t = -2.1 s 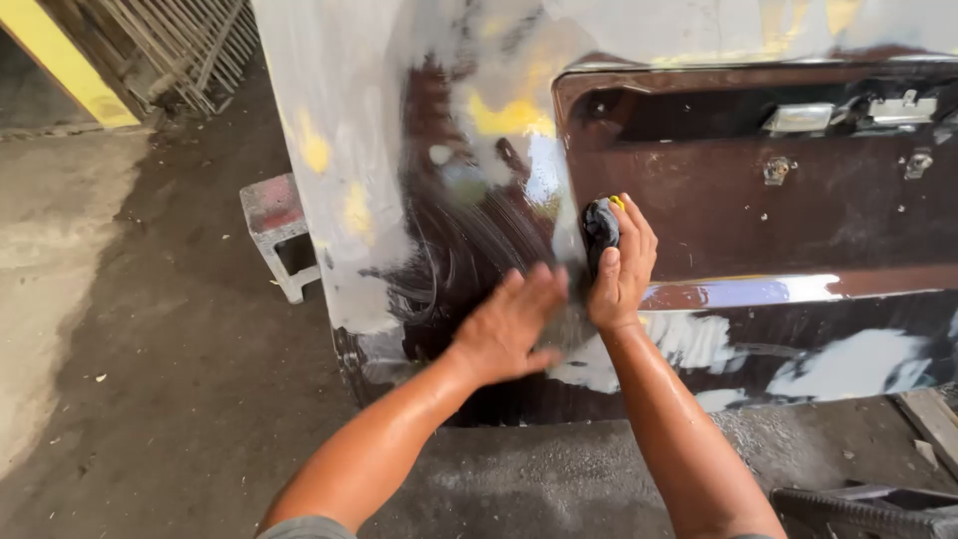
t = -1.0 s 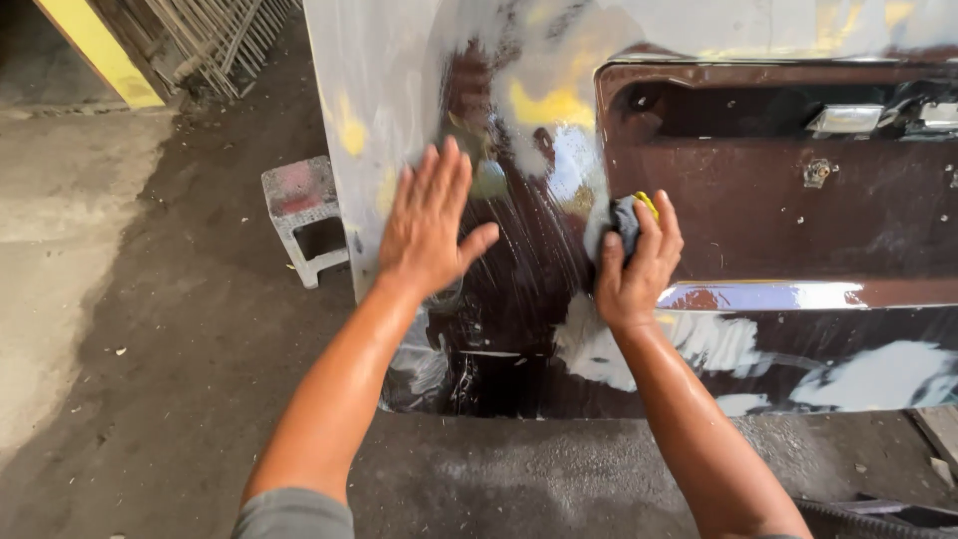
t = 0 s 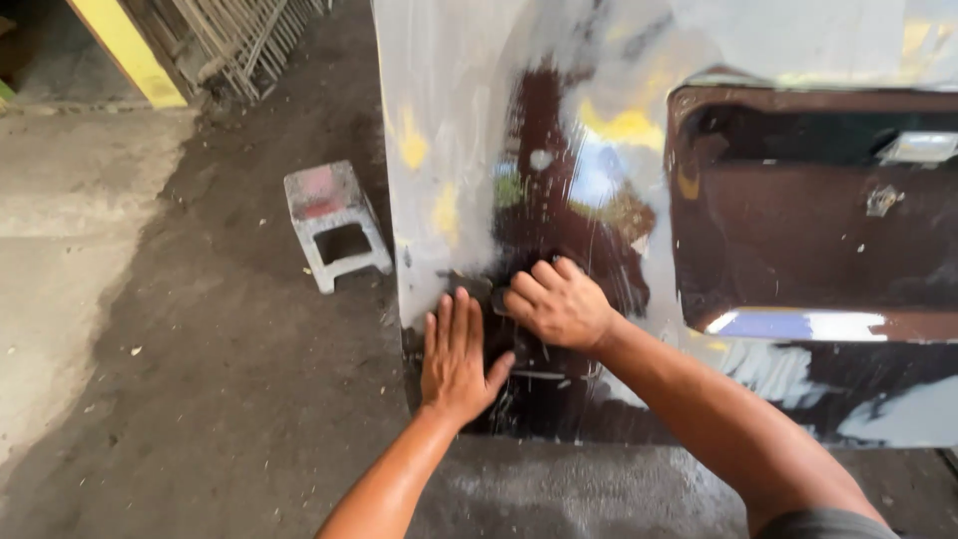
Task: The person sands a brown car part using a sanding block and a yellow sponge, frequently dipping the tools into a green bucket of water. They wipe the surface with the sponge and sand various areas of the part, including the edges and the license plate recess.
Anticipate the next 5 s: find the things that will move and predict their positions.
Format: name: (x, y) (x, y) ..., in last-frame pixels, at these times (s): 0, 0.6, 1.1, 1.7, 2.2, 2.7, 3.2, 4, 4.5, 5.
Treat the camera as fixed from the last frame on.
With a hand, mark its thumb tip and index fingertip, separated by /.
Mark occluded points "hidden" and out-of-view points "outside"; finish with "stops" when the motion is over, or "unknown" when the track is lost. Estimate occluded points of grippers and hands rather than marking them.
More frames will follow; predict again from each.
dark flat sanding block: (470, 293) (520, 291) (564, 288) (597, 305) (593, 229) (604, 182) (605, 165) (639, 182) (604, 149) (642, 150)
yellow and grey sponge cloth: (506, 296) (481, 283) (656, 233) (672, 250) (672, 255) (679, 257) (682, 258) (708, 257) (695, 251) (708, 257)
left hand: (508, 344)/(467, 293) (535, 392)/(516, 334) (576, 371)/(562, 296) (586, 369)/(591, 304) (610, 307)/(600, 235) (624, 272)/(604, 199) (637, 258)/(608, 176) (640, 265)/(642, 194) (629, 228)/(610, 156) (656, 253)/(646, 177)
right hand: (521, 300)/(515, 284) (496, 324)/(474, 294) (648, 251)/(663, 214) (670, 265)/(687, 232) (668, 272)/(682, 237) (681, 274)/(687, 242) (688, 277)/(689, 243) (720, 269)/(713, 237) (724, 268)/(713, 237) (734, 264)/(719, 234)

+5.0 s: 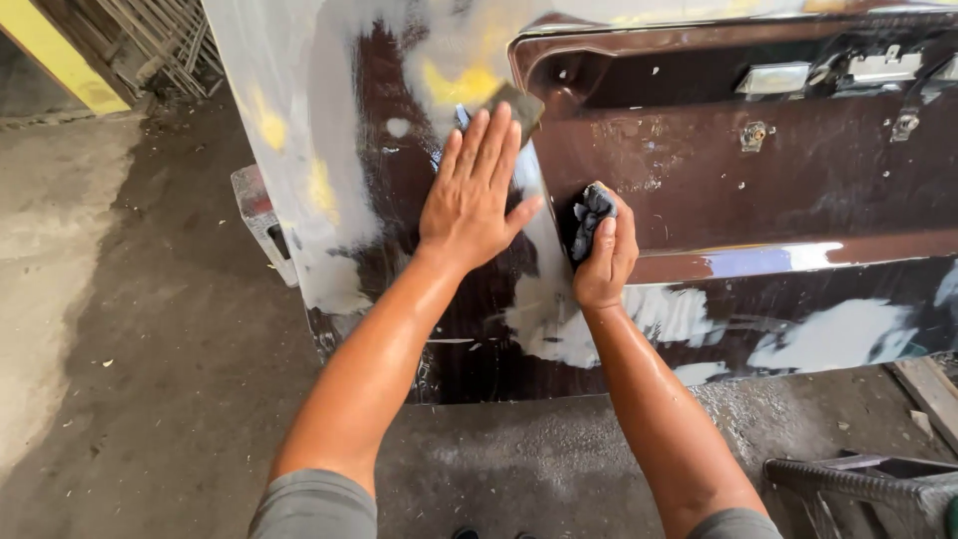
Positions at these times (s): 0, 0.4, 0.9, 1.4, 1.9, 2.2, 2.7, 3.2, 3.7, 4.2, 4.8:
dark flat sanding block: (515, 111) (531, 294) (499, 267) (474, 193) (382, 123) (438, 272) (407, 303) (416, 310) (428, 316) (756, 417) outside
yellow and grey sponge cloth: (591, 214) (586, 213) (582, 220) (572, 209) (565, 199) (520, 163) (404, 274) (377, 173) (496, 304) (768, 429) outside
left hand: (543, 215)/(523, 139) (521, 357)/(523, 293) (516, 328)/(502, 261) (510, 261)/(478, 195) (460, 212)/(407, 154) (456, 332)/(430, 267) (434, 360)/(421, 314) (420, 351)/(417, 318) (422, 350)/(425, 328) (736, 449)/(750, 431) outside
right hand: (612, 219)/(602, 190) (605, 217)/(596, 188) (597, 222)/(591, 197) (593, 216)/(587, 190) (567, 219)/(576, 189) (511, 196)/(513, 158) (430, 297)/(394, 275) (393, 197)/(363, 166) (488, 324)/(489, 297) (752, 422)/(752, 420) outside

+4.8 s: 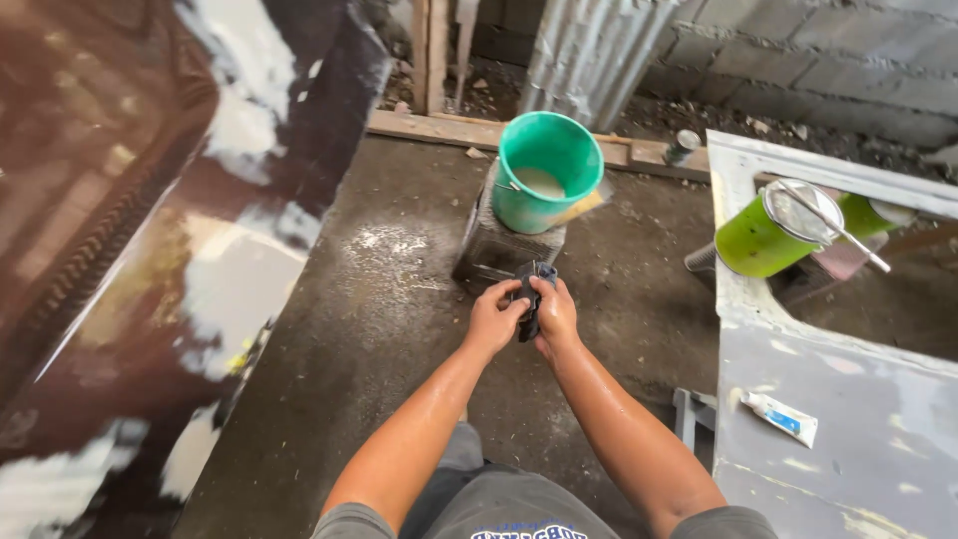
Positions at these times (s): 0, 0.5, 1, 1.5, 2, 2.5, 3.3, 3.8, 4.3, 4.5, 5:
dark flat sanding block: (519, 292) (542, 216) (534, 167) (535, 158) (549, 157) (534, 162) (542, 146) (545, 149) (551, 175) (553, 176) hidden
yellow and grey sponge cloth: (539, 280) (559, 212) (569, 185) (541, 137) (541, 137) (523, 186) (526, 130) (535, 123) (517, 161) (514, 183) (541, 111)
left hand: (526, 302)/(521, 285) (545, 227)/(538, 212) (537, 174)/(516, 150) (536, 163)/(521, 149) (531, 186)/(528, 177) (532, 211)/(537, 210) (515, 145)/(511, 144) (531, 143)/(533, 145) (519, 187)/(518, 181) (518, 206)/(520, 205) (550, 136)/(532, 123)
right hand: (537, 278)/(535, 274) (558, 204)/(558, 203) (564, 173)/(569, 174) (559, 154)/(557, 164) (554, 160)/(555, 153) (541, 169)/(539, 156) (542, 147)/(545, 141) (541, 152)/(545, 149) (554, 174)/(552, 180) (555, 177)/(553, 180) (549, 144)/(544, 149)

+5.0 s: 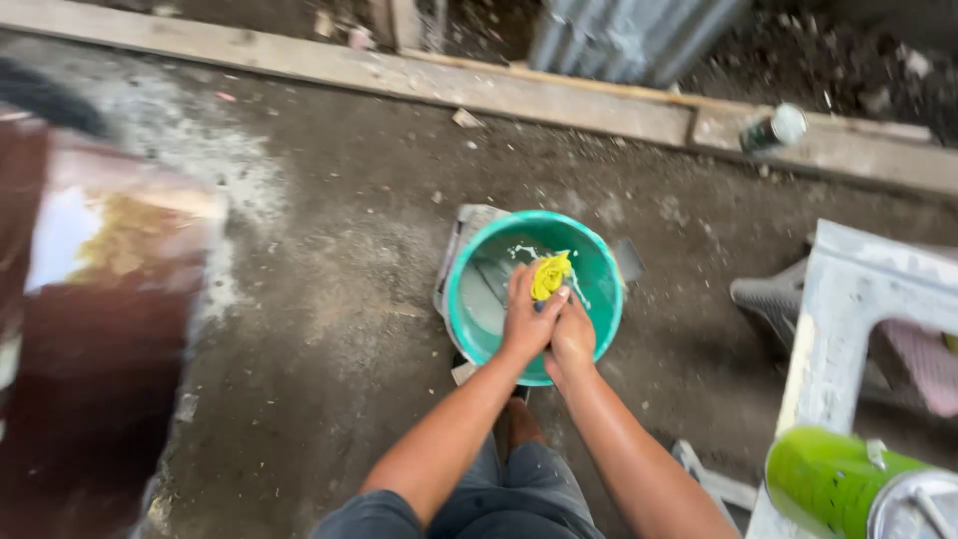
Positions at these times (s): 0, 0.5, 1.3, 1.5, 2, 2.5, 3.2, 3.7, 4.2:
yellow and grey sponge cloth: (549, 277) (510, 308) outside hidden hidden hidden hidden hidden hidden
left hand: (562, 292)/(537, 263) (521, 310)/(510, 282) outside unknown
right hand: (560, 293)/(553, 278) (526, 331)/(520, 299) outside outside outside outside outside outside outside

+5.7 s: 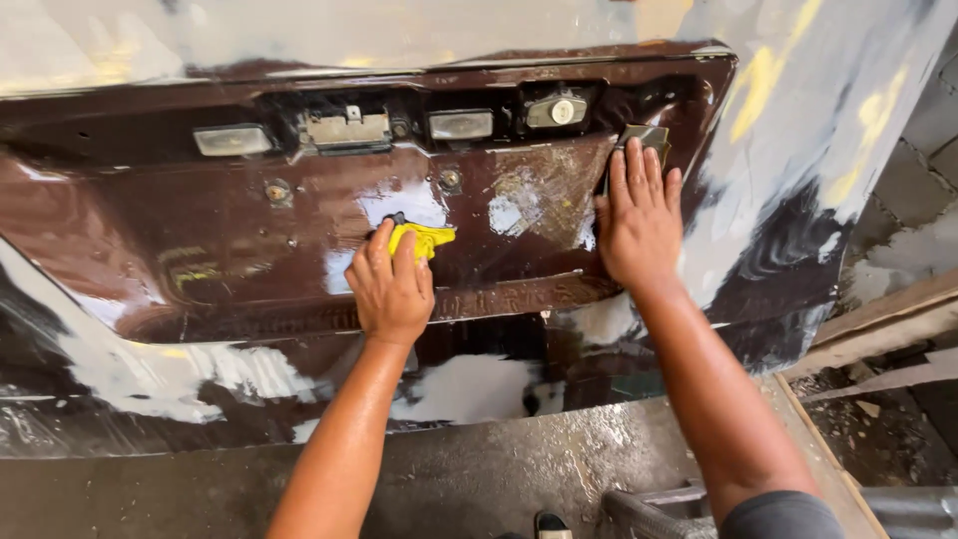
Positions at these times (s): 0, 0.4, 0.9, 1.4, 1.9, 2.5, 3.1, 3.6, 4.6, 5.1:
dark flat sanding block: (644, 145) (586, 202) (575, 263) (524, 272) (505, 247) (638, 174) (625, 158) (525, 219) (586, 165) (509, 177)
yellow and grey sponge cloth: (415, 238) (408, 239) (411, 240) (409, 239) (410, 238) (430, 233) (524, 247) (500, 251) (386, 253) (393, 254)
left hand: (422, 262)/(410, 233) (415, 264)/(403, 233) (419, 264)/(404, 234) (417, 259)/(403, 232) (419, 259)/(404, 231) (454, 262)/(431, 225) (519, 272)/(534, 236) (504, 275)/(504, 235) (384, 272)/(366, 235) (399, 271)/(386, 235)
right hand: (582, 204)/(606, 153) (532, 278)/(552, 218) (548, 334)/(551, 280) (508, 344)/(509, 287) (510, 311)/(521, 238) (616, 246)/(618, 200) (618, 226)/(605, 177) (535, 273)/(537, 217) (525, 242)/(556, 179) (500, 237)/(524, 183)

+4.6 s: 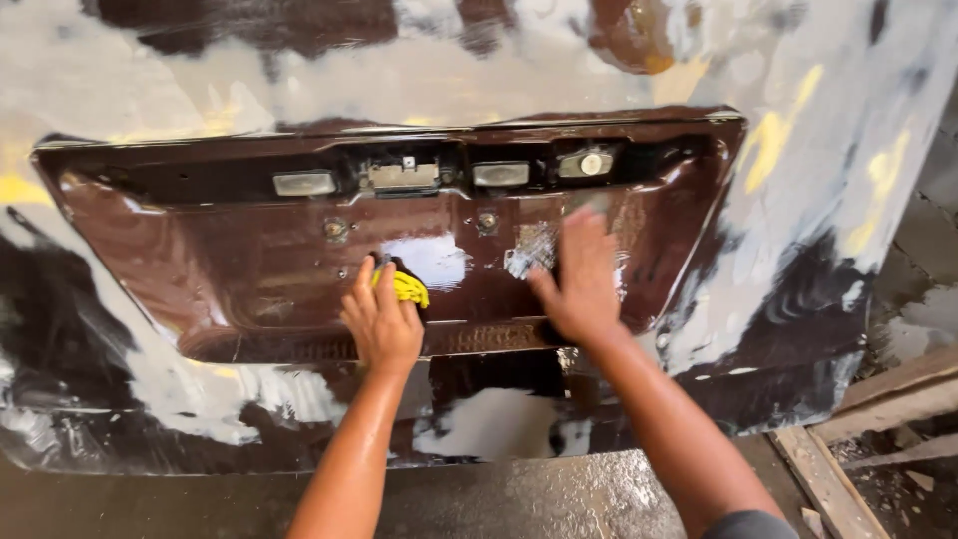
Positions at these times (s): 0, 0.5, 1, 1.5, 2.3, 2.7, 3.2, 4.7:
dark flat sanding block: (587, 210) (517, 219) (534, 195) (562, 198) (557, 264) (554, 270) (599, 270) hidden
yellow and grey sponge cloth: (401, 284) (408, 286) (415, 286) (415, 284) (420, 281) (445, 279) (441, 283) (349, 279)
left hand: (398, 302)/(384, 267) (412, 302)/(402, 268) (419, 303)/(410, 267) (416, 302)/(409, 266) (431, 300)/(416, 261) (465, 300)/(448, 264) (460, 298)/(442, 262) (364, 294)/(329, 259)
right hand: (530, 278)/(559, 222) (507, 273)/(531, 224) (473, 228)/(520, 189) (488, 204)/(549, 185) (559, 299)/(575, 276) (568, 305)/(566, 276) (605, 311)/(606, 258) (383, 285)/(403, 230)

